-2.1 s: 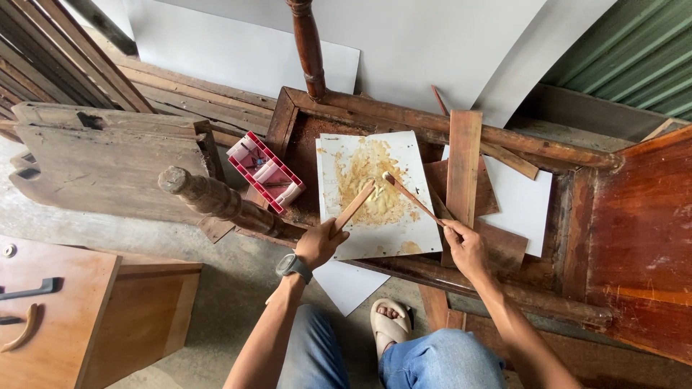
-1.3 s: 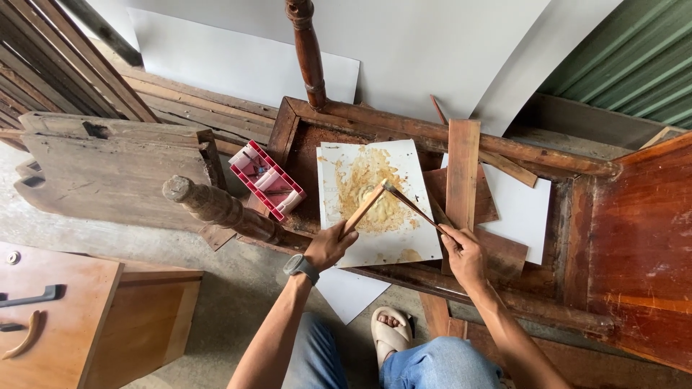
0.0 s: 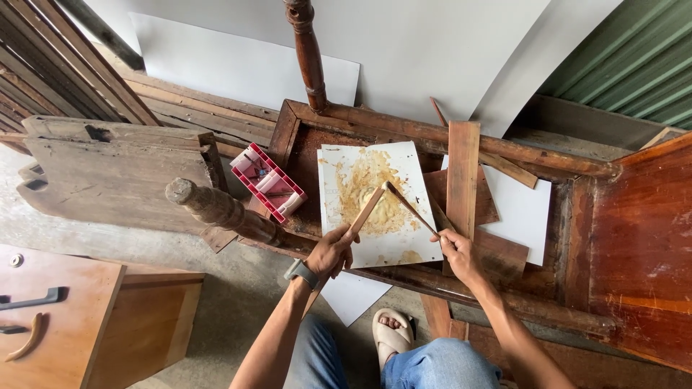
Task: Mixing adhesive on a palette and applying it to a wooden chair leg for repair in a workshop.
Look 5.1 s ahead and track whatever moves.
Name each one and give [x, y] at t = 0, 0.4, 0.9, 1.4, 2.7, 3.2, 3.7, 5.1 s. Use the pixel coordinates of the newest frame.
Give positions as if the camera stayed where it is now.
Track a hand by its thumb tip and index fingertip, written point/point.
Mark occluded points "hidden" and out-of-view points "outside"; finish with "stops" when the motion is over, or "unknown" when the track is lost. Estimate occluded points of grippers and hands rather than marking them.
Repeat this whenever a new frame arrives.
light wooden stretcher rail: [341, 249] [340, 253] [333, 268] [333, 266] [334, 256] [336, 258] [337, 262] [306, 293]
thin dark wooden glue spatula: [423, 220] [425, 218] [429, 203] [377, 85] [383, 41] [382, 55] [369, 56] [414, 222]
left hand: [353, 231]/[361, 241] [350, 228]/[358, 250] [345, 237]/[353, 257] [343, 248]/[346, 258] [340, 241]/[344, 258] [342, 246]/[348, 260] [344, 248]/[349, 262] [319, 291]/[310, 292]
right hand: [443, 239]/[431, 240] [446, 236]/[434, 240] [445, 226]/[440, 238] [391, 99]/[393, 95] [388, 40]/[386, 39] [384, 54]/[384, 50] [373, 58]/[371, 52] [429, 227]/[421, 224]

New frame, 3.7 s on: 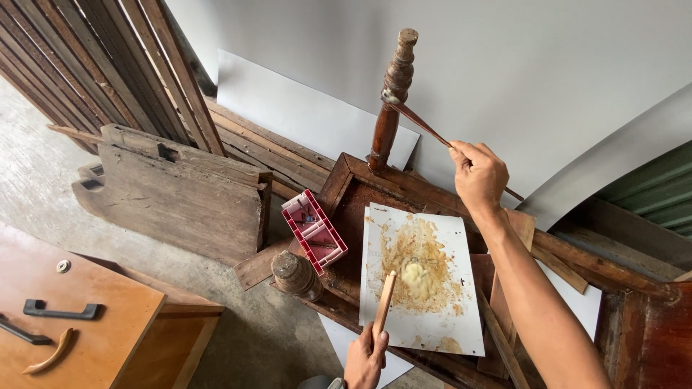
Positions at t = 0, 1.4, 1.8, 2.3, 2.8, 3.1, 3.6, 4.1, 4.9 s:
light wooden stretcher rail: [376, 339] [342, 371] [367, 324] [364, 205] [362, 210] [359, 217] [356, 218] [365, 219] [362, 226]
thin dark wooden glue spatula: [450, 146] [455, 307] [463, 295] [489, 306] [483, 297] [483, 296] [474, 298] [479, 296] [477, 281]
left hand: [387, 327]/[387, 342] [356, 373]/[346, 371] [386, 323]/[384, 322] [339, 182]/[356, 182] [337, 191]/[351, 192] [328, 197]/[342, 197] [323, 209]/[344, 205] [331, 203]/[350, 205] [333, 213]/[340, 213]
right hand: [454, 148]/[453, 143] [471, 317]/[462, 311] [476, 310]/[470, 305] [504, 328]/[496, 311] [496, 316]/[490, 300] [494, 314]/[489, 298] [489, 317]/[474, 305] [490, 309]/[475, 305] [482, 286]/[470, 286]

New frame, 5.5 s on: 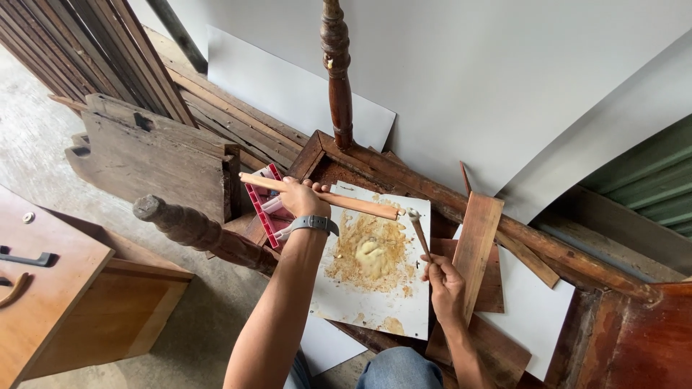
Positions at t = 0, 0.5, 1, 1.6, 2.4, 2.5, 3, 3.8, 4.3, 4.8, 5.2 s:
light wooden stretcher rail: [321, 197] [317, 186] [273, 198] [166, 248] [174, 247] [172, 245] [170, 248] [164, 262] [159, 262] [157, 267] [152, 274]
thin dark wooden glue spatula: [428, 255] [428, 253] [390, 226] [292, 251] [285, 262] [286, 262] [282, 258] [306, 263] [304, 252] [294, 255] [297, 268]
left hand: [286, 180]/[297, 184] [284, 164]/[293, 172] [284, 186]/[289, 186] [184, 241]/[176, 252] [191, 243]/[183, 256] [191, 241]/[183, 257] [189, 246]/[183, 263] [182, 261]/[174, 271] [177, 263]/[169, 278] [173, 268]/[167, 282] [168, 273]/[162, 288]
right hand: [432, 265]/[423, 258] [432, 262]/[425, 254] [393, 237]/[387, 227] [302, 261]/[285, 239] [296, 270]/[280, 247] [298, 272]/[282, 251] [291, 273]/[275, 248] [315, 278]/[303, 252] [313, 250]/[293, 237] [299, 255]/[284, 241] [322, 282]/[287, 254]

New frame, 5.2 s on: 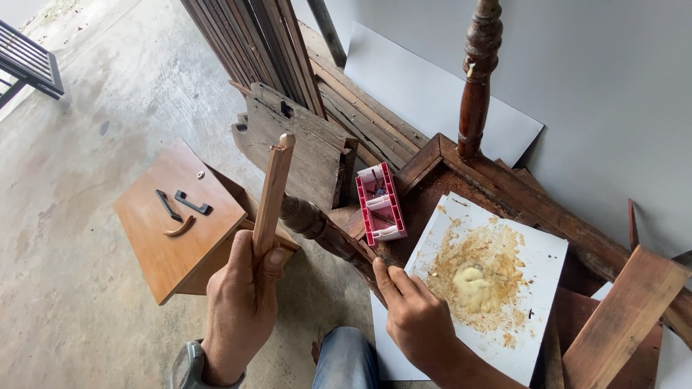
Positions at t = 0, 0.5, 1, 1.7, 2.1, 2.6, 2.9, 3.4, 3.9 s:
light wooden stretcher rail: [262, 251] [196, 239] [354, 230] [421, 216] [427, 195] [440, 183] [453, 178] [476, 169] [460, 167]
thin dark wooden glue spatula: [384, 276] [479, 282] [500, 320] hidden hidden hidden [505, 321] stops
left hand: [273, 254]/[267, 265] [206, 233]/[212, 245] [365, 195]/[378, 224] [423, 160]/[440, 183] [396, 230]/[415, 207] [307, 282]/[332, 280] [305, 285]/[328, 289] [316, 296]/[339, 307] [325, 301]/[347, 310]
right hand: [406, 298]/[377, 260] [480, 299]/[477, 273] [500, 338]/[500, 322] [412, 237]/[401, 240] [424, 207]/[425, 210] [424, 203]/[431, 199] [436, 198]/[445, 196] [461, 197]/[470, 200] [445, 194]/[449, 186]

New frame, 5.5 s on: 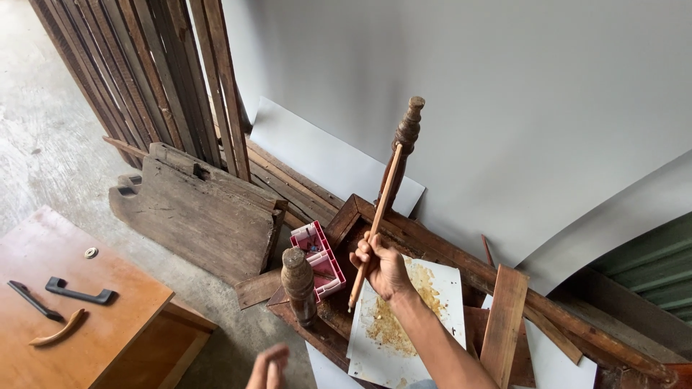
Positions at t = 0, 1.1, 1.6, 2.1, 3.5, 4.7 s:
light wooden stretcher rail: [375, 227] [365, 203] [372, 197] [374, 195] [384, 193] [363, 204]
left hand: [272, 361]/[288, 348] [302, 278]/[300, 268] [315, 274]/[312, 270] [307, 280]/[303, 274] [302, 285]/[291, 272] [299, 280]/[304, 268]
right hand: [373, 237]/[367, 237] [351, 207]/[347, 215] [355, 209]/[343, 215] [352, 207]/[341, 215] [360, 211]/[347, 220] [422, 121]/[402, 119]

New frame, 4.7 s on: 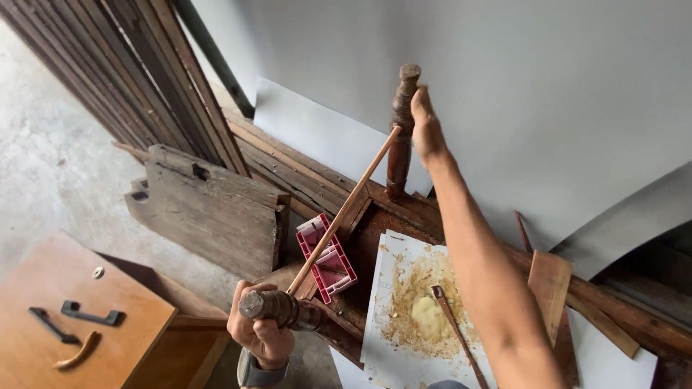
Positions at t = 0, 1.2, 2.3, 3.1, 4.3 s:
light wooden stretcher rail: [343, 211] [343, 212] [328, 218] stops
left hand: [257, 322]/[279, 292] [255, 318]/[277, 288] [252, 325]/[276, 293] [247, 335]/[279, 290] [205, 325]/[258, 273]
right hand: [420, 89]/[397, 89] [370, 181]/[356, 188] [425, 64]/[396, 91] [424, 62]/[394, 91] [429, 65]/[407, 80]

